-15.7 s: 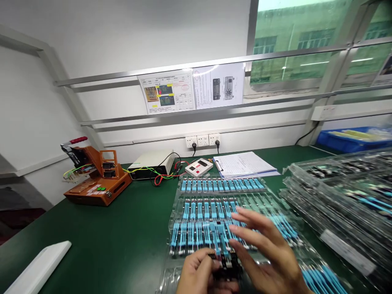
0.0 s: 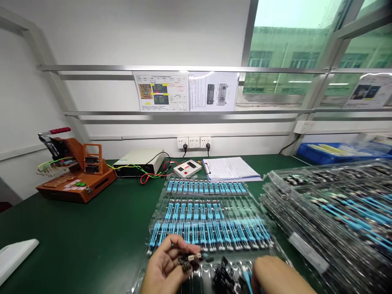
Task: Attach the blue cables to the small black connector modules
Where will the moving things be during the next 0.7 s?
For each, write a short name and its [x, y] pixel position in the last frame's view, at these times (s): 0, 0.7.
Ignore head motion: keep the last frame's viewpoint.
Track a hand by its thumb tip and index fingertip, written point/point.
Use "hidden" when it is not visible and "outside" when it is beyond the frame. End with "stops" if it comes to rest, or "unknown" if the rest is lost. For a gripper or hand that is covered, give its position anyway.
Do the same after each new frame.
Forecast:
small black connector module: [192, 260] [192, 248]
left hand: [192, 258]/[187, 252] [192, 246]/[188, 244]

